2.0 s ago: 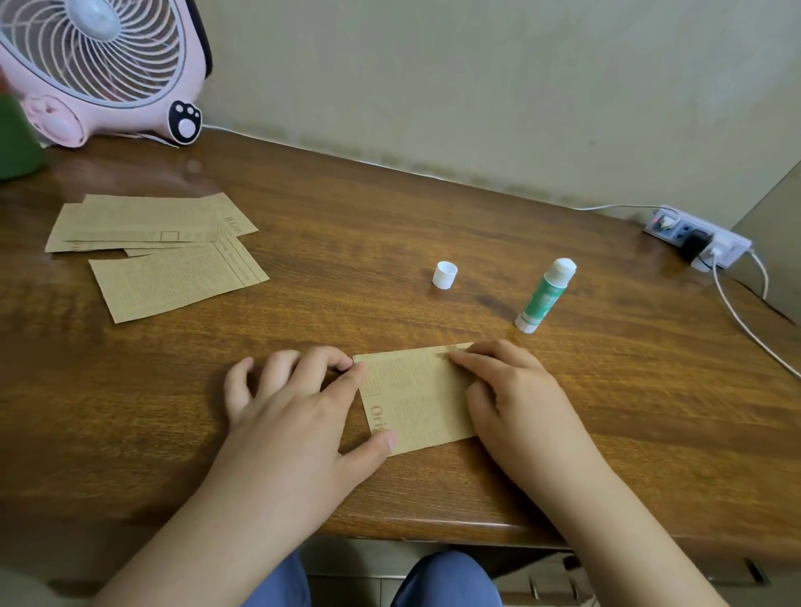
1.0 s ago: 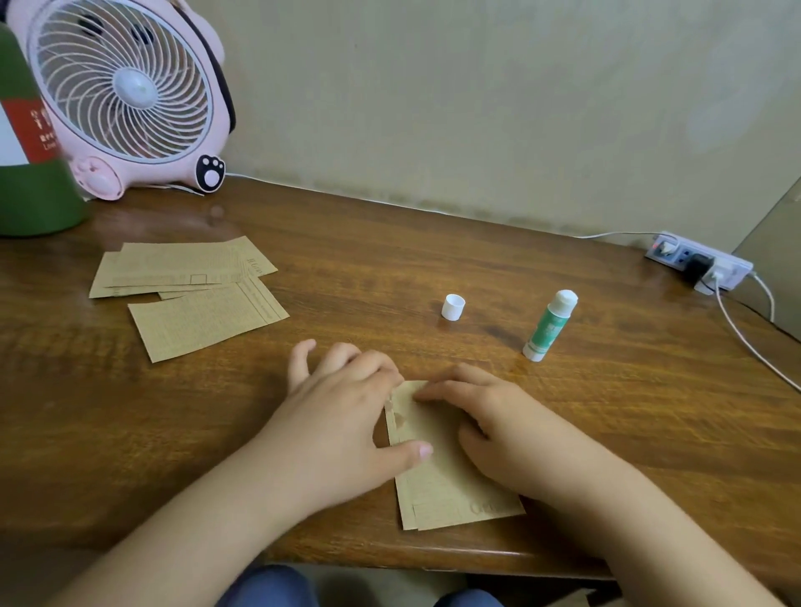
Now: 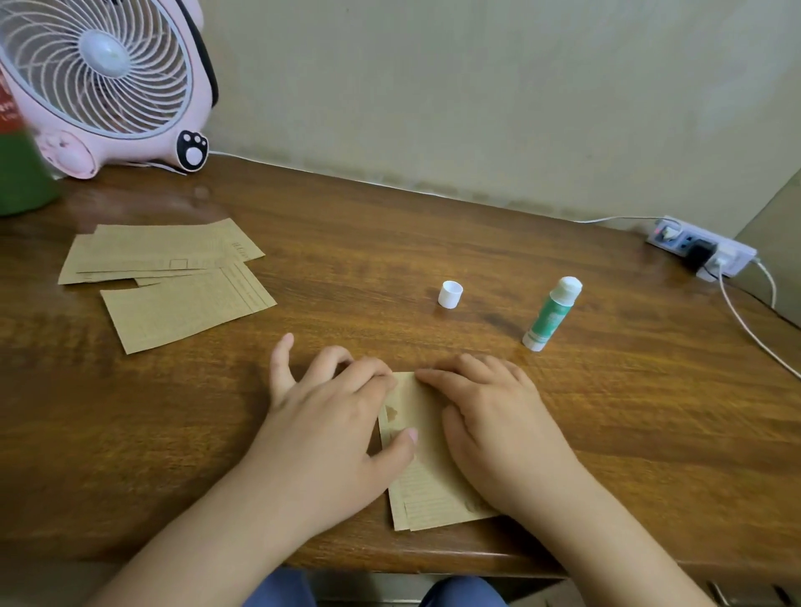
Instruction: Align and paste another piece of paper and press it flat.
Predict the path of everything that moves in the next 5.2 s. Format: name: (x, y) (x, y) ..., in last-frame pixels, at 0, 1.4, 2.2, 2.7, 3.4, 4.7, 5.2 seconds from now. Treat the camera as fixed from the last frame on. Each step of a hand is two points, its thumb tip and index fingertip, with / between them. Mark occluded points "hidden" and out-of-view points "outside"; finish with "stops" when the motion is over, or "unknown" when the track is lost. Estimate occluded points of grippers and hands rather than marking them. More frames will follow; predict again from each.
brown printed paper sheets glued together: (441, 448) (436, 424) (438, 421) (467, 418) stops
left hand: (415, 428)/(394, 405) (399, 426)/(392, 407) (394, 423)/(363, 423) (456, 471)/(433, 474) (460, 423)/(439, 339) (452, 423)/(426, 348) (455, 471)/(423, 347)
right hand: (453, 404)/(423, 381) (425, 394)/(391, 364) (486, 370)/(462, 347) (469, 389)/(437, 373) (452, 380)/(426, 363) (485, 422)/(431, 394) (520, 417)/(468, 382)

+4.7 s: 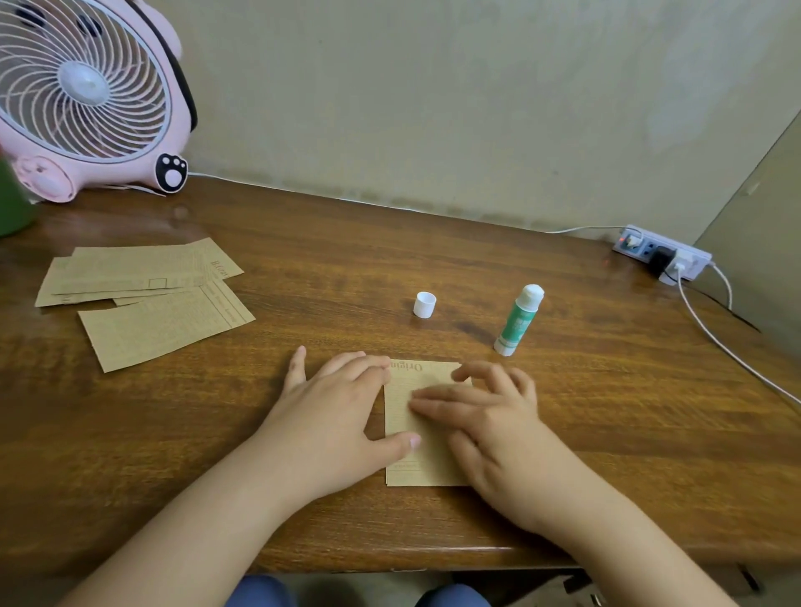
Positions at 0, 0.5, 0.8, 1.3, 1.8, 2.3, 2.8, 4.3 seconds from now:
left hand: (425, 427)/(401, 356) (428, 471)/(398, 356) (427, 473)/(399, 358) (429, 477)/(400, 361) (430, 479)/(401, 361) (433, 488)/(404, 361) (429, 479)/(402, 361) (416, 450)/(389, 350)
right hand: (455, 423)/(406, 400) (488, 417)/(441, 387) (489, 427)/(440, 397) (489, 490)/(432, 455) (530, 498)/(471, 463) (482, 374)/(439, 359) (514, 467)/(469, 437) (480, 381)/(466, 343)

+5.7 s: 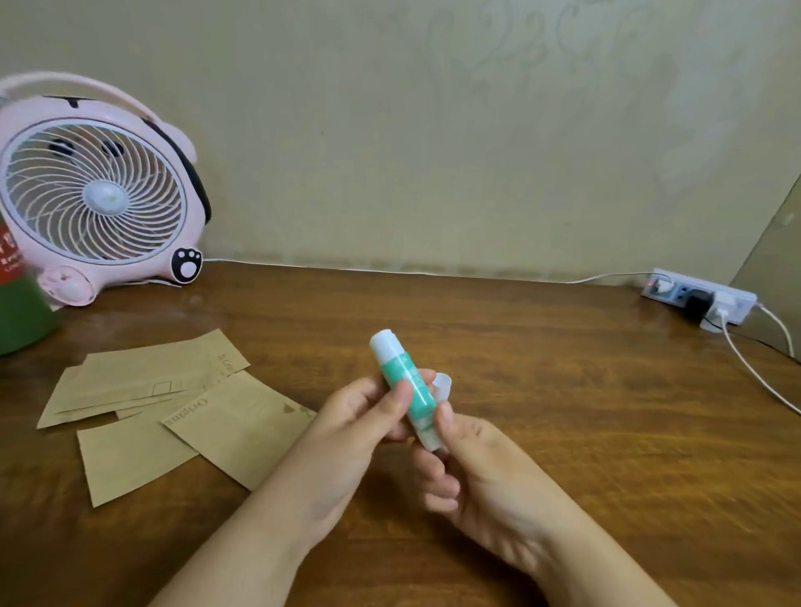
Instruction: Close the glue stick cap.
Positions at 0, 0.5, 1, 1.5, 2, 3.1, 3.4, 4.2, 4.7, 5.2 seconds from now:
green and white glue stick: (408, 387) (410, 394) (401, 392) (403, 399) (398, 404) (519, 352) (499, 361) (443, 427) (422, 469) (420, 483)
white glue stick cap: (441, 387) (441, 387) (441, 387) (441, 387) (441, 387) (441, 387) (436, 388) (408, 402) (375, 454) (379, 472)
left hand: (423, 382)/(443, 382) (442, 398)/(437, 398) (432, 393)/(423, 391) (428, 389)/(431, 400) (416, 397)/(422, 396) (434, 397)/(416, 349) (453, 390)/(436, 378) (414, 368)/(430, 401) (386, 356)/(434, 415) (405, 377)/(449, 413)
right hand: (425, 396)/(390, 444) (401, 444)/(451, 446) (418, 418)/(419, 439) (440, 395)/(403, 446) (435, 421)/(405, 437) (512, 377)/(499, 376) (496, 387)/(486, 377) (435, 441)/(423, 431) (407, 489)/(406, 479) (396, 503)/(394, 489)

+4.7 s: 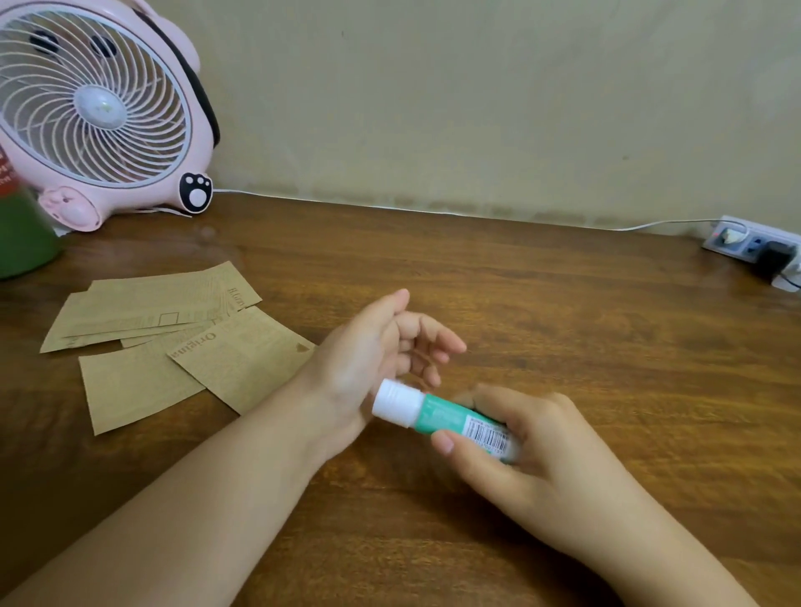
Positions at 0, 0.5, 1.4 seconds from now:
green and white glue stick: (453, 423) (449, 437) (467, 379)
white glue stick cap: (396, 402) (396, 425) (478, 351)
left hand: (411, 293)/(465, 362) (433, 318)/(482, 362) (407, 322)/(411, 338)
right hand: (433, 444)/(431, 431) (420, 459)/(416, 442) (439, 399)/(458, 357)

